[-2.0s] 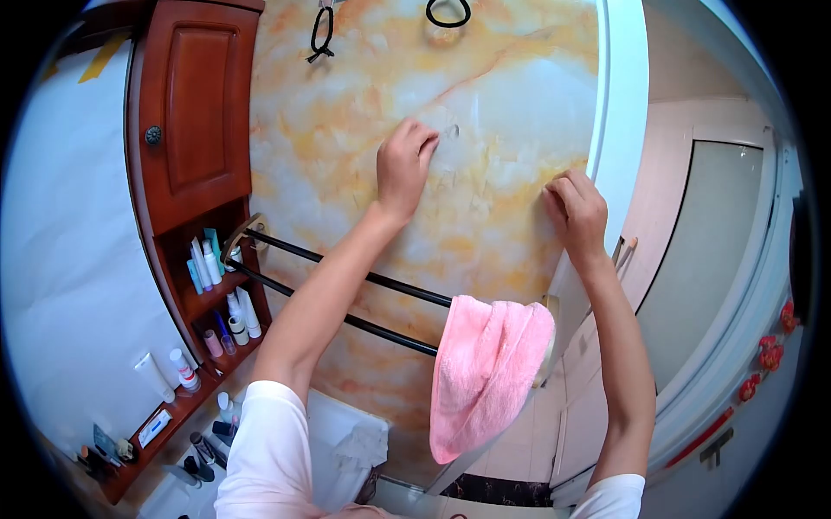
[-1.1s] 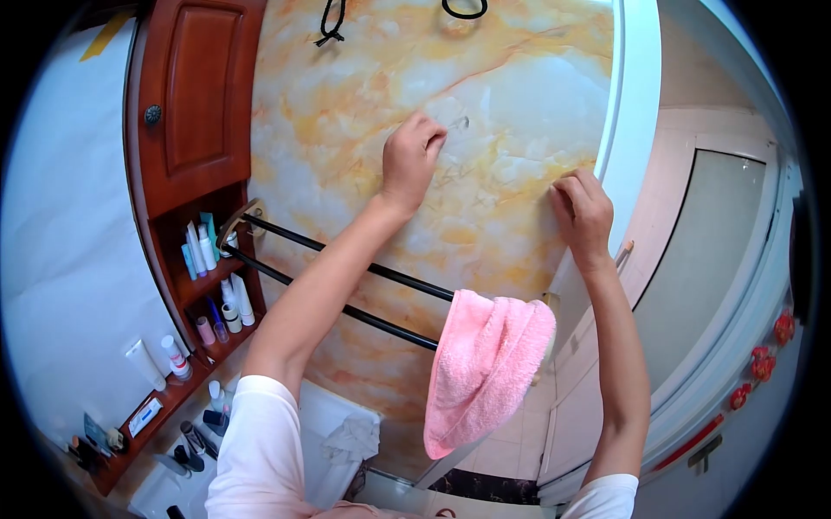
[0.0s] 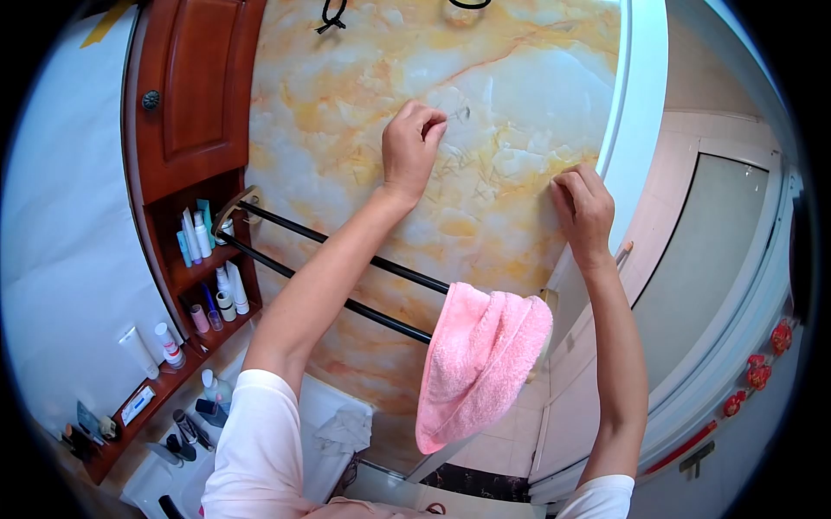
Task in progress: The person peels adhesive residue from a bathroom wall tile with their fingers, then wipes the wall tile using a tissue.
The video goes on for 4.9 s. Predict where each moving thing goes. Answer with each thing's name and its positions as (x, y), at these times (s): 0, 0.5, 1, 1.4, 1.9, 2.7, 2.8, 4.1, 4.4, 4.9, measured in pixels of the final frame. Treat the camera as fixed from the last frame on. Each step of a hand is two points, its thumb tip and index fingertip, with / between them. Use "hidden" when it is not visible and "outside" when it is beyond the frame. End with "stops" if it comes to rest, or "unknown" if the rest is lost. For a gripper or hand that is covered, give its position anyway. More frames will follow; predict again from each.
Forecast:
left hand: (443, 125)/(441, 119) (442, 123)/(437, 121) (452, 120)/(452, 121) (450, 112)/(449, 105) (453, 118)/(453, 113) (448, 110)/(444, 104) (448, 115)/(446, 109) (456, 112)/(461, 104) (452, 112)/(461, 96) (454, 113)/(458, 106)

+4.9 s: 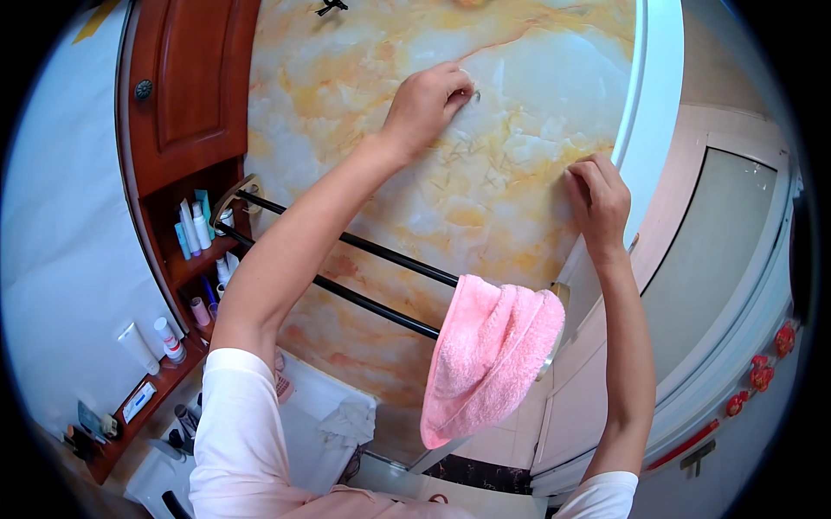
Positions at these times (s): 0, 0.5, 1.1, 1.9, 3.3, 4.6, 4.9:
clear adhesive residue scrap: (475, 96) (476, 94) hidden hidden (474, 141) (451, 175) (440, 165)
left hand: (464, 96)/(468, 89) (463, 97)/(474, 83) (461, 95)/(468, 77) (465, 86)/(464, 81) (468, 144)/(467, 143) (442, 178)/(442, 176) (435, 173)/(434, 172)

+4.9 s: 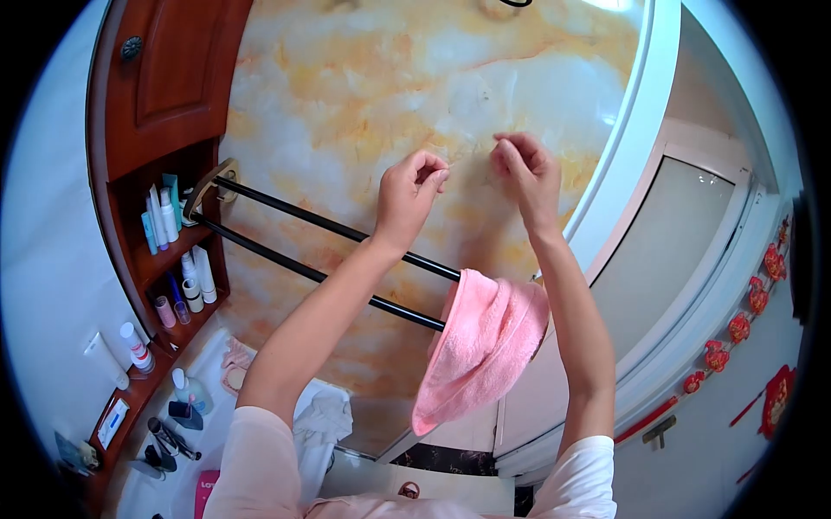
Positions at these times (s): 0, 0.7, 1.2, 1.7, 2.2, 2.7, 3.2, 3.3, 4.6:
left hand: (444, 172)/(442, 171) (438, 170)/(435, 169) (435, 167)/(432, 165) (435, 167)/(433, 167) (429, 165)/(428, 164) (436, 161)/(437, 157) (433, 161)/(434, 158) (432, 161)/(431, 159) (438, 162)/(438, 162)
right hand: (501, 141)/(494, 139) (491, 97)/(495, 95) (490, 105)/(496, 102) (497, 102)/(495, 97) (484, 110)/(490, 108) (442, 168)/(446, 169) (449, 162)/(440, 164) (452, 161)/(439, 165) (461, 160)/(450, 159)

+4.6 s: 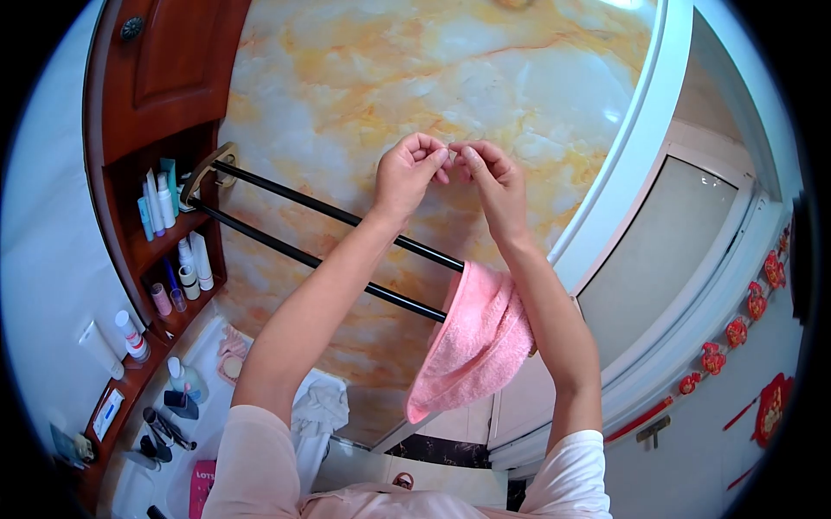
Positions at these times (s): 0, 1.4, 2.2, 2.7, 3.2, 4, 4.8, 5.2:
clear adhesive residue scrap: (452, 152) (449, 147) (445, 149) (445, 147) (450, 149) (430, 133) (437, 135) (441, 138)
left hand: (444, 150)/(443, 150) (444, 150)/(443, 151) (443, 152)/(440, 154) (440, 151)/(438, 151) (445, 147)/(448, 142) (417, 133)/(414, 130) (421, 136)/(420, 133) (423, 136)/(424, 132)
right hand: (467, 148)/(456, 146) (502, 99)/(499, 90) (503, 93)/(504, 87) (502, 89)/(500, 86) (451, 159)/(459, 153) (474, 87)/(468, 80) (472, 93)/(471, 88) (479, 93)/(475, 85)

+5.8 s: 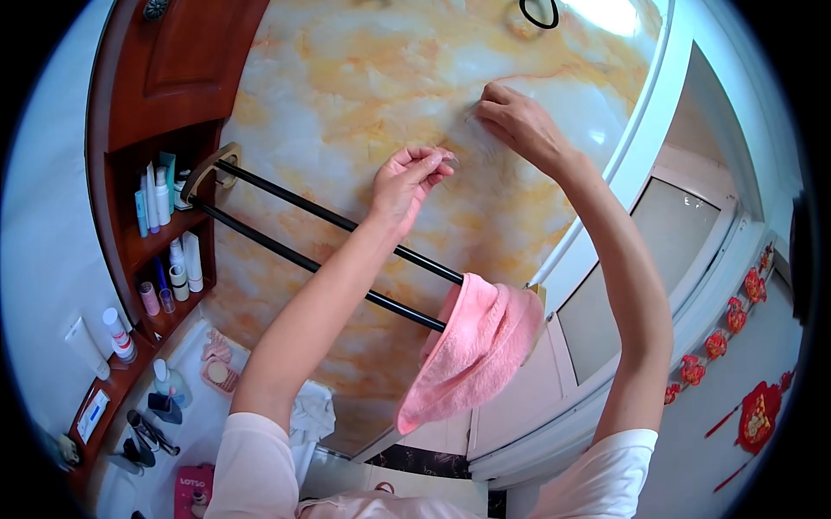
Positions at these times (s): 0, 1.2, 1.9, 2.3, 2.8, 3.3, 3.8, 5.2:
right hand: (489, 123)/(477, 110) (495, 121)/(489, 100) (492, 130)/(485, 106) (490, 129)/(485, 103) (488, 129)/(483, 109) (489, 124)/(483, 109) (492, 105)/(488, 95) (484, 101)/(482, 92)

